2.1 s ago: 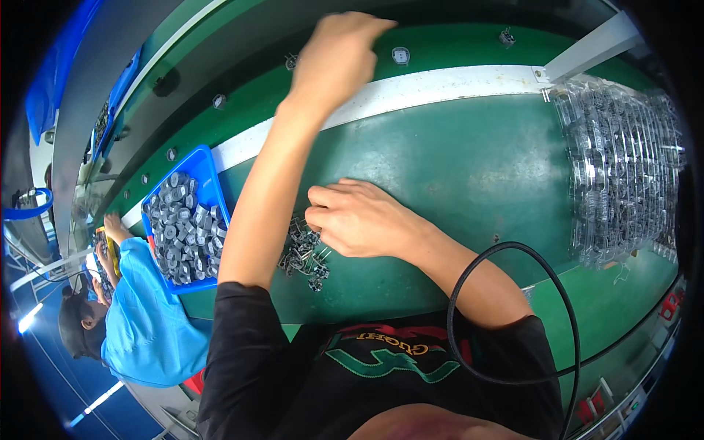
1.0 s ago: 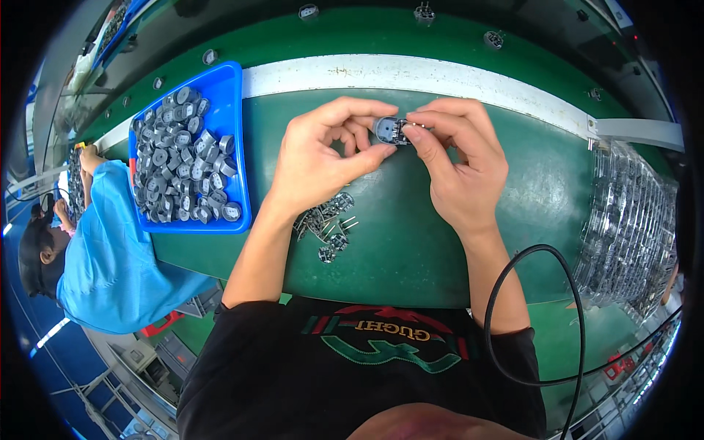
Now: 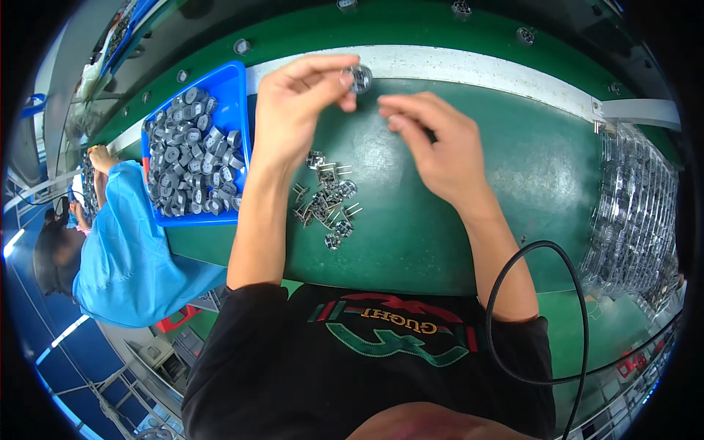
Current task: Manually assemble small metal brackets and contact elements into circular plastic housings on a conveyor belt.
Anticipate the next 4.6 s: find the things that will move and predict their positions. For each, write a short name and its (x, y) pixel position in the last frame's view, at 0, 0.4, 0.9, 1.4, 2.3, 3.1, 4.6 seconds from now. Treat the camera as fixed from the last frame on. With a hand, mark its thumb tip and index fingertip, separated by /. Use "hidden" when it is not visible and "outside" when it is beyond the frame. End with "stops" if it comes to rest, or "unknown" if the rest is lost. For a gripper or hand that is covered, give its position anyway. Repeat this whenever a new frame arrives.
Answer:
round gray plastic housing: (359, 78) (388, 17) (441, 16) stops
round gray plastic housing: (347, 3) (347, 3) outside (374, 95) (383, 122) (353, 44) outside
round gray plastic housing: (242, 46) (242, 46) (242, 46) (242, 46) (242, 46) (242, 46) (427, 25)
pronged metal contact insert: (359, 78) (389, 13) (441, 13) stops
pronged metal contact insert: hidden hidden (379, 152) (407, 107) (386, 123) (353, 44) outside
left hand: (352, 78)/(356, 61) (376, 17)/(373, 12) (373, 13)/outside (364, 111)/(364, 83) (378, 150)/(377, 107) (330, 49)/(332, 36) (425, 35)/(428, 13)
right hand: (393, 129)/(381, 109) (358, 191)/(332, 179) (366, 147)/(356, 136) (402, 108)/(393, 94) (386, 128)/(393, 120) (368, 166)/(351, 158) (379, 138)/(365, 120)

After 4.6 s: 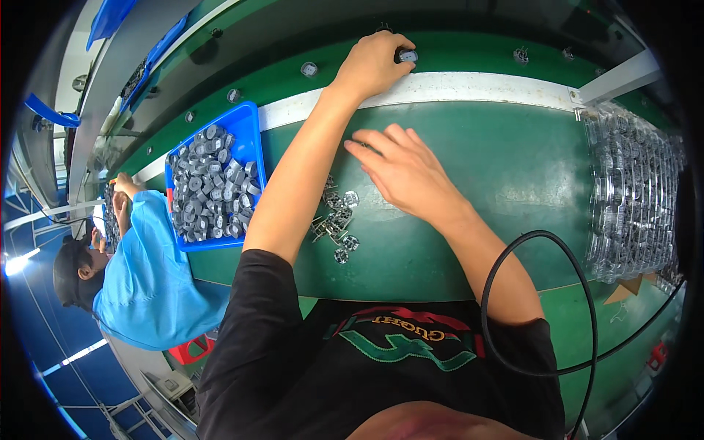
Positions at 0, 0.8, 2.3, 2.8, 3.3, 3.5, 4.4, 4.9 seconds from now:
round gray plastic housing: (407, 56) (351, 133) (356, 44) (411, 36) (507, 39) stops
round gray plastic housing: (309, 69) (309, 69) (309, 69) (402, 43) (380, 120) (376, 122) (370, 127) (372, 129)
pronged metal contact insert: hidden (363, 137) (356, 43) (411, 35) (507, 37) stops
pronged metal contact insert: hidden hidden (346, 201) (391, 117) (382, 115) (378, 119) (373, 126) (374, 129)
left hand: (409, 65)/(409, 45) (375, 157)/(371, 121) (358, 41)/(353, 34) (410, 60)/(410, 39) (387, 141)/(387, 111) (389, 142)/(390, 110) (386, 149)/(387, 115) (388, 153)/(391, 119)
right hand: (376, 160)/(363, 145) (387, 139)/(386, 130) (361, 208)/(353, 196) (395, 129)/(393, 118) (405, 118)/(404, 107) (402, 122)/(402, 111) (399, 129)/(399, 119) (396, 133)/(394, 122)

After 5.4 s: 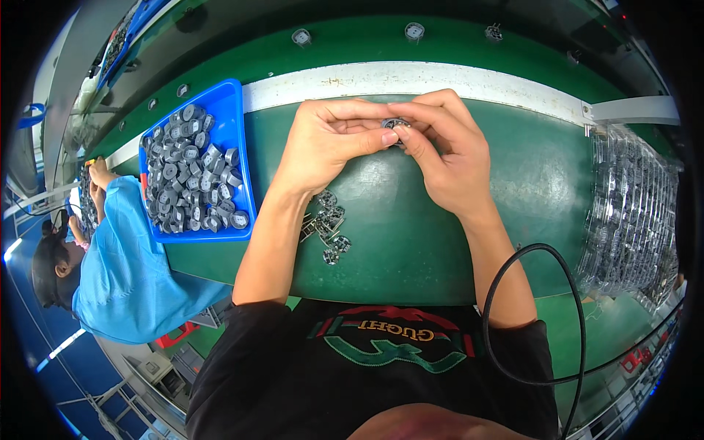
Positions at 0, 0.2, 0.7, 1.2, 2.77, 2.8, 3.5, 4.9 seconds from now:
round gray plastic housing: (394, 130) (394, 128) (405, 24) (583, 74) stops
round gray plastic housing: (414, 32) (414, 32) (414, 32) (484, 39) (367, 146) (368, 146) (370, 114) (542, 40)
round gray plastic housing: (301, 37) (301, 37) (301, 37) (301, 37) (301, 37) (301, 37) (301, 37) (401, 70)
pronged metal contact insert: (397, 130) (393, 129) (406, 23) (583, 72) stops
pronged metal contact insert: hidden hidden hidden (380, 194) (369, 146) (369, 146) (371, 115) (542, 38)
left hand: (388, 137)/(395, 112) (384, 117)/(394, 97) (396, 21)/(393, 18) (459, 41)/(463, 30) (374, 165)/(374, 121) (374, 166)/(375, 123) (349, 101)/(351, 86) (395, 87)/(394, 55)
right hand: (402, 132)/(393, 108) (410, 125)/(396, 104) (346, 223)/(350, 217) (366, 194)/(360, 184) (394, 144)/(399, 136) (394, 144)/(400, 138) (370, 155)/(374, 139) (402, 134)/(400, 122)

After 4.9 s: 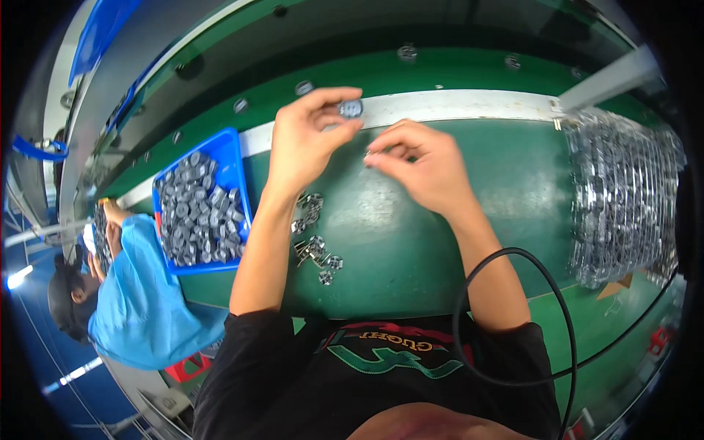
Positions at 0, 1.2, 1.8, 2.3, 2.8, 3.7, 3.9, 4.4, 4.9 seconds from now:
round gray plastic housing: (351, 109) (330, 129) (352, 54) (429, 41) stops
round gray plastic housing: (305, 88) (305, 88) (305, 88) (357, 88) (343, 156) (308, 87) (325, 69) (352, 66) (389, 64)
round gray plastic housing: (241, 106) (241, 106) (241, 106) (241, 106) (241, 106) (241, 106) (241, 106) (365, 61) (324, 158)
pronged metal contact insert: (370, 159) (336, 127) (353, 51) (429, 39) stops
pronged metal contact insert: hidden (312, 203) (317, 213) (372, 140) (357, 155) (315, 86) (327, 68) (352, 65) (388, 62)
pronged metal contact insert: hidden hidden hidden hidden hidden (320, 213) (333, 194) (368, 141) (361, 159)
left hand: (359, 123)/(355, 95) (314, 141)/(316, 123) (351, 49)/(340, 47) (366, 101)/(363, 78) (365, 173)/(365, 142) (321, 84)/(316, 76) (331, 68)/(323, 63) (379, 69)/(370, 51) (353, 169)/(346, 135)
right hand: (370, 163)/(367, 153) (343, 202)/(332, 188) (333, 215)/(335, 205) (378, 138)/(378, 127) (372, 152)/(372, 144) (337, 222)/(320, 202) (330, 238)/(331, 226) (371, 152)/(363, 133) (374, 152)/(359, 139)

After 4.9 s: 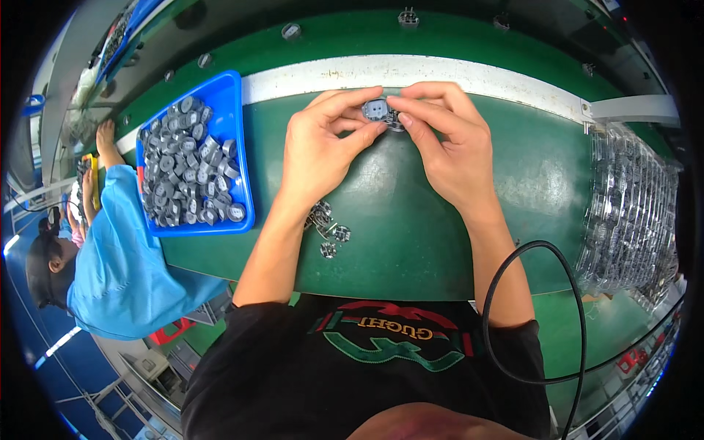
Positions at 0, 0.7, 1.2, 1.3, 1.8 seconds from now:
round gray plastic housing: (375, 109) (393, 127) stops
left hand: (378, 129)/(377, 91) (392, 146)/(397, 110) stops
right hand: (411, 115)/(398, 97) (414, 127)/(403, 111) (408, 136)/(392, 116) stops

